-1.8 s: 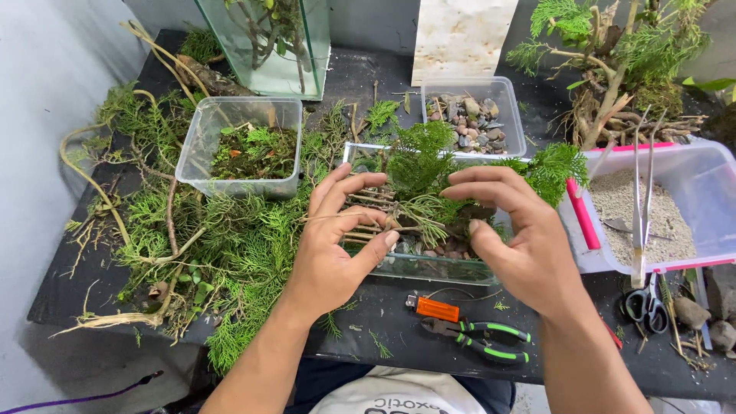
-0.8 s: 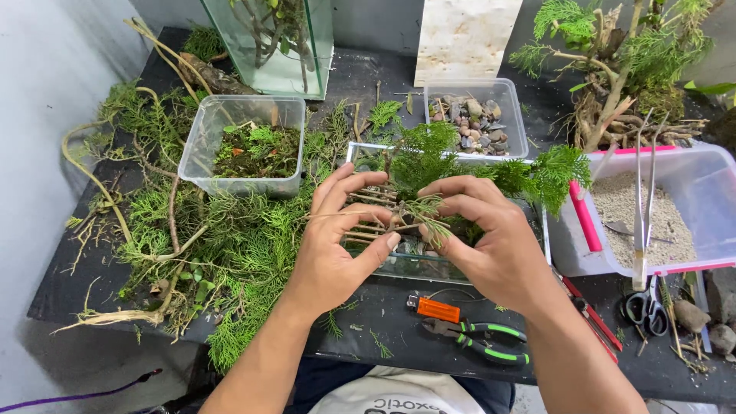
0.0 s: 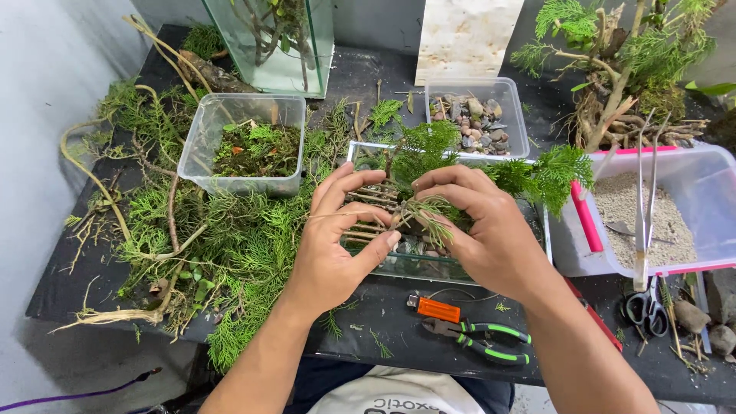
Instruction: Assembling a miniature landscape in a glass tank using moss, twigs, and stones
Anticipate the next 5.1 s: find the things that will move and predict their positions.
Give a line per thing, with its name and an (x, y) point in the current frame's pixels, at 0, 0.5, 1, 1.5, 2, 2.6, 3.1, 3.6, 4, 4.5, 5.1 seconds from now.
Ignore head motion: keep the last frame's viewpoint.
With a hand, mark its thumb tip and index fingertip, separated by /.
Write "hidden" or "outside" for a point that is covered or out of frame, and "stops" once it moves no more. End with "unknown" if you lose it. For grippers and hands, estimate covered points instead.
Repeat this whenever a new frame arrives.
short thin twig: hidden hidden hidden (470, 234) (456, 289) (439, 355) (457, 369) (480, 346) (476, 342) (464, 346) hidden
red utility knife: (593, 315) (593, 315) (593, 315) (593, 315) (593, 315) (578, 308) (621, 342) (538, 347) (539, 336) (525, 348) (496, 347)
left hand: (394, 235)/(393, 227) (391, 236)/(392, 223) (392, 235)/(391, 226) (358, 249)/(349, 225) (445, 363)/(449, 356) (439, 343)/(435, 338) (461, 346)/(459, 340) (483, 353)/(478, 345) (478, 348)/(474, 340) (465, 335)/(466, 320) (464, 341)/(471, 329)
right hand: (424, 213)/(412, 205) (424, 212)/(410, 202) (424, 215)/(411, 205) (489, 231)/(477, 223) (441, 353)/(431, 377) (576, 324)/(593, 297) (608, 364)/(636, 341) (486, 356)/(480, 330) (483, 340)/(484, 342) (505, 345)/(483, 309) (480, 370)/(491, 305)

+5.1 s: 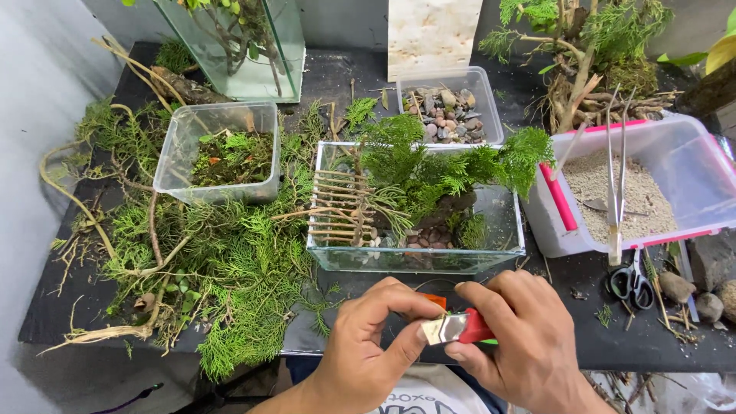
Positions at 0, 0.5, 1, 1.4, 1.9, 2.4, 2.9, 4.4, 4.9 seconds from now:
red utility knife: (463, 328) (456, 328) (457, 326) (466, 322) (463, 333) (460, 327) (471, 329) (460, 359) (479, 317)
left hand: (428, 324)/(436, 312) (426, 323)/(432, 313) (427, 322)/(431, 312) (432, 322)/(431, 315) (433, 330)/(435, 316) (429, 324)/(433, 313) (428, 322)/(431, 313) (437, 320)/(432, 319) (393, 307)/(397, 301)
right hand: (450, 352)/(461, 288) (445, 352)/(459, 291) (445, 347)/(461, 291) (454, 345)/(476, 286) (449, 354)/(464, 301) (450, 350)/(471, 290) (456, 350)/(471, 295) (449, 319)/(447, 312) (484, 338)/(481, 309)

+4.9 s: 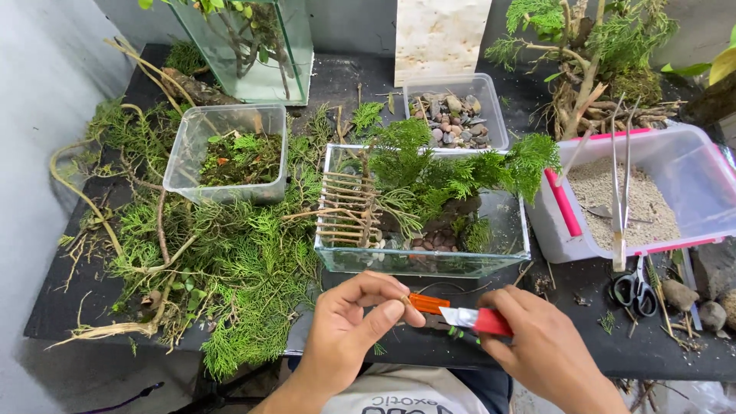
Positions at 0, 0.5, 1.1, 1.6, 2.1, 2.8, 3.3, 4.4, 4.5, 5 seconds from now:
short thin twig: (407, 302) (410, 307) (392, 299) (380, 294) (378, 304) (412, 333) (398, 324) (404, 328) (410, 333) (421, 335)
red utility knife: (483, 320) (485, 303) (509, 308) stops
orange lighter: (428, 304) (428, 304) (428, 304) (428, 304) (428, 304) (428, 304) (410, 301) (430, 293) (442, 301) (437, 303)
translucent glue stick: (573, 159) (573, 159) (573, 159) (569, 163) (575, 226) (421, 309) (387, 303) (387, 306) (397, 307) (404, 310)
left hand: (399, 307)/(403, 302) (403, 315)/(404, 310) (384, 309)/(391, 303) (382, 305)/(385, 293) (397, 313)/(387, 300) (420, 340)/(421, 334) (399, 326)/(402, 321) (405, 333)/(405, 324) (412, 337)/(412, 328) (419, 340)/(421, 333)
right hand: (487, 342)/(484, 313) (488, 318)/(485, 286) (545, 285)/(547, 274) (569, 161)/(571, 163) (567, 258)/(567, 248) (425, 334)/(421, 324) (409, 308)/(417, 298) (435, 297)/(428, 287) (442, 296)/(427, 294) (446, 278)/(420, 294)

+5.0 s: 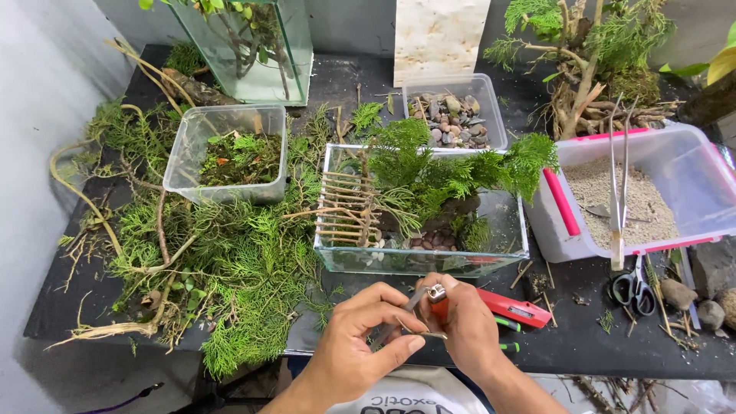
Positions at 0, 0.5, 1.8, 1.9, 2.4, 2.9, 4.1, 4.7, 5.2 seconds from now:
right hand: (447, 277)/(420, 293) (443, 277)/(425, 309) (444, 280)/(435, 311) (442, 278)/(429, 314) (443, 279)/(426, 311) (445, 278)/(427, 309) (447, 281)/(427, 307) (447, 289)/(429, 310) (449, 279)/(431, 298)

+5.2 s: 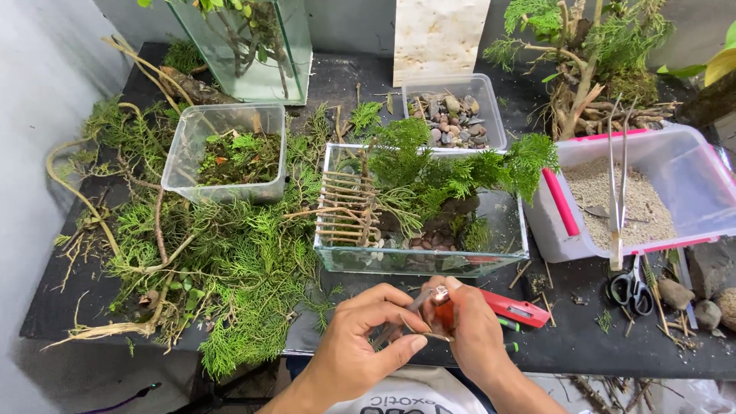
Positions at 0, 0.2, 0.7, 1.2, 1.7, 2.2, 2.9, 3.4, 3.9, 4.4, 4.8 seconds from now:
short thin twig: (425, 334) (426, 334) (427, 334) (409, 320) (416, 331) (423, 346) (416, 314) (413, 309) (414, 309) stops
orange lighter: (443, 305) (443, 305) (442, 303) (503, 297) (528, 308) (510, 277) stops
translucent glue stick: (412, 307) (412, 307) (412, 307) (404, 294) (428, 308) (442, 321) (451, 319) (448, 314) stops
left hand: (423, 338)/(424, 332) (424, 337)/(425, 330) (424, 336)/(425, 331) (408, 323)/(411, 320) (419, 340)/(421, 336) (426, 356)/(428, 352) (409, 314)/(411, 308) stops
right hand: (449, 279)/(431, 299) (447, 288)/(438, 316) (444, 279)/(431, 312) (522, 285)/(490, 299) (504, 291)/(506, 289) (444, 326)/(436, 323) (461, 326)/(461, 314) (460, 322)/(459, 311) stops

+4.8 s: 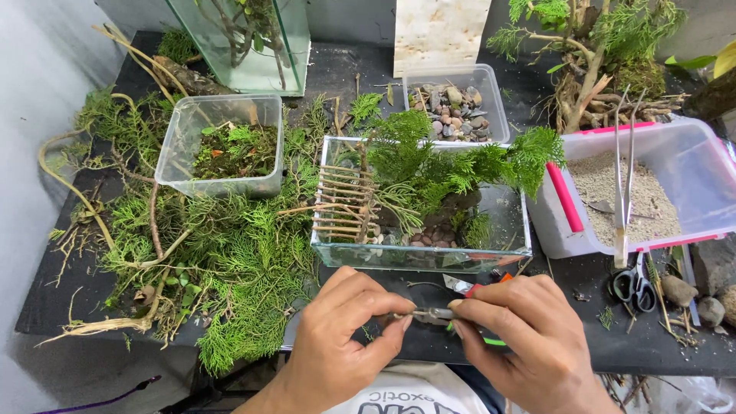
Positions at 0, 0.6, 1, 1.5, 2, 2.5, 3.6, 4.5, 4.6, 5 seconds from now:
translucent glue stick: (443, 313) (442, 313) (445, 311) (440, 314) (479, 305) (591, 147) (563, 156) stops
left hand: (408, 310)/(409, 310) (408, 312)/(408, 309) (407, 311)/(407, 308) (403, 311)/(402, 306) (407, 314)/(406, 309) (406, 318)/(402, 309) (402, 318)/(413, 305) (404, 326)/(431, 320) (406, 328)/(430, 321) (421, 355)/(418, 291)
right hand: (457, 318)/(456, 309) (458, 318)/(455, 307) (459, 316)/(457, 305) (454, 319)/(451, 308) (488, 306)/(491, 293) (594, 117)/(621, 115) (507, 239)/(507, 245) (432, 321)/(425, 305) (437, 320)/(430, 312) (443, 318)/(439, 313)

